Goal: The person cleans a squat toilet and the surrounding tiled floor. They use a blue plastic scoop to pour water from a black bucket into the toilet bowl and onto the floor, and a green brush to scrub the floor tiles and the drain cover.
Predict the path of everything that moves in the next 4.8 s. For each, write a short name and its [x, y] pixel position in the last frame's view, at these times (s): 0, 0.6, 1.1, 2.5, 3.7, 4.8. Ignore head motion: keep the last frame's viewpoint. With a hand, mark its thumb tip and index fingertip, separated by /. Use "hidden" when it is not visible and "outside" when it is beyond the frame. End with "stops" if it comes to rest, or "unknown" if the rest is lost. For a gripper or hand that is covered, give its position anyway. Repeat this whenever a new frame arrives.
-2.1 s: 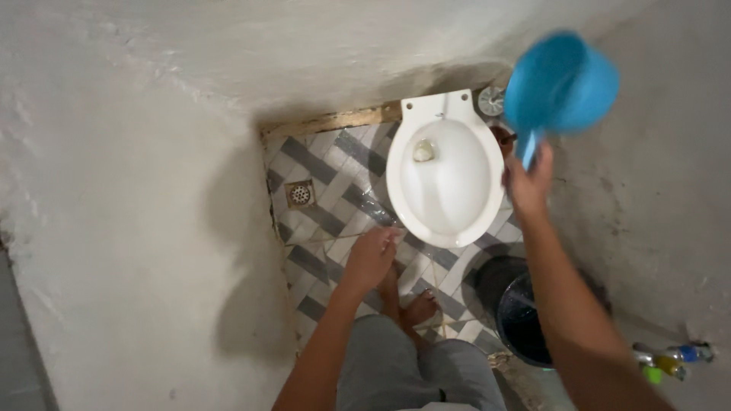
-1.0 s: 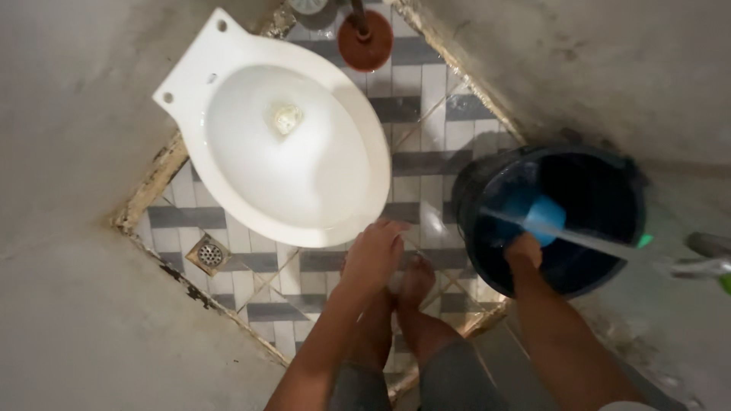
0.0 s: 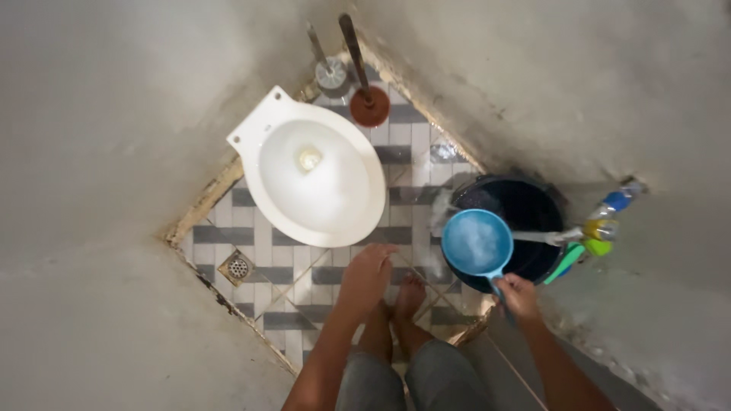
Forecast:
blue plastic scoop: [477, 243] [419, 177] [257, 119] outside outside outside
left hand: [387, 261]/[394, 250] [242, 336]/[248, 315] [124, 394]/[125, 377] outside outside outside
right hand: [496, 280]/[496, 290] [456, 221]/[454, 233] [281, 123]/[288, 135] [68, 232]/[71, 231] outside [177, 324]/[136, 325]

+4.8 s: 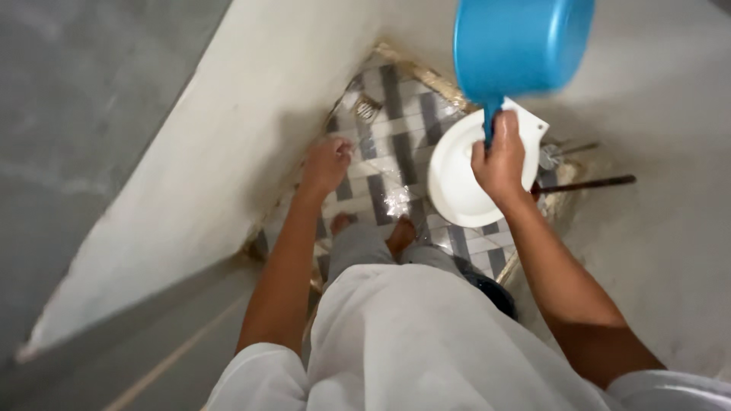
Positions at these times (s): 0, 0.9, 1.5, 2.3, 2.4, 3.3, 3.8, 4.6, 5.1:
blue plastic scoop: [520, 48] [500, 320] [450, 329] [454, 298] [460, 299] [576, 258] [546, 258] [561, 124] [508, 106]
left hand: [346, 152]/[348, 144] [442, 197]/[448, 196] [454, 264]/[460, 265] [451, 259]/[455, 260] [454, 258]/[458, 260] [500, 174]/[506, 174] [465, 131]/[474, 131] [410, 82]/[420, 77] [365, 82]/[373, 77]
right hand: [483, 139]/[490, 119] [461, 329]/[468, 332] [433, 333]/[433, 334] [435, 305]/[431, 308] [441, 310]/[436, 314] [568, 268]/[564, 269] [529, 281]/[526, 280] [560, 168]/[557, 164] [468, 132]/[485, 122]

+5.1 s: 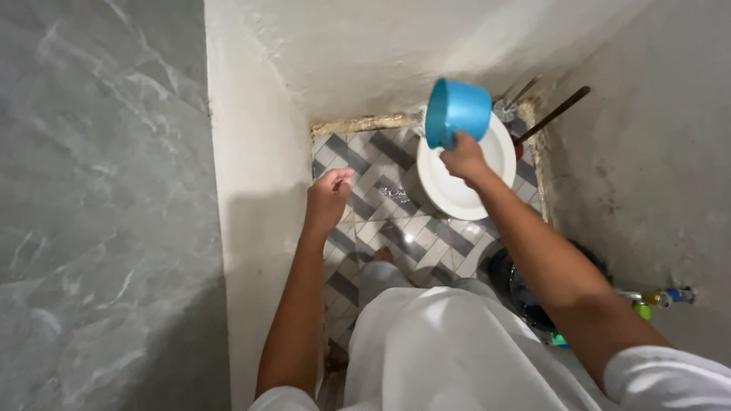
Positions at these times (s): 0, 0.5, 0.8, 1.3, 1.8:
blue plastic scoop: [458, 113] [436, 55] [546, 158] [547, 289] [525, 288]
left hand: [347, 180]/[349, 171] [356, 177]/[360, 170] [409, 175]/[413, 166] [495, 218]/[498, 222] [523, 257]/[530, 255]
right hand: [444, 152]/[450, 136] [457, 146]/[448, 115] [508, 219]/[520, 208] [549, 301]/[540, 301] [530, 295]/[523, 296]

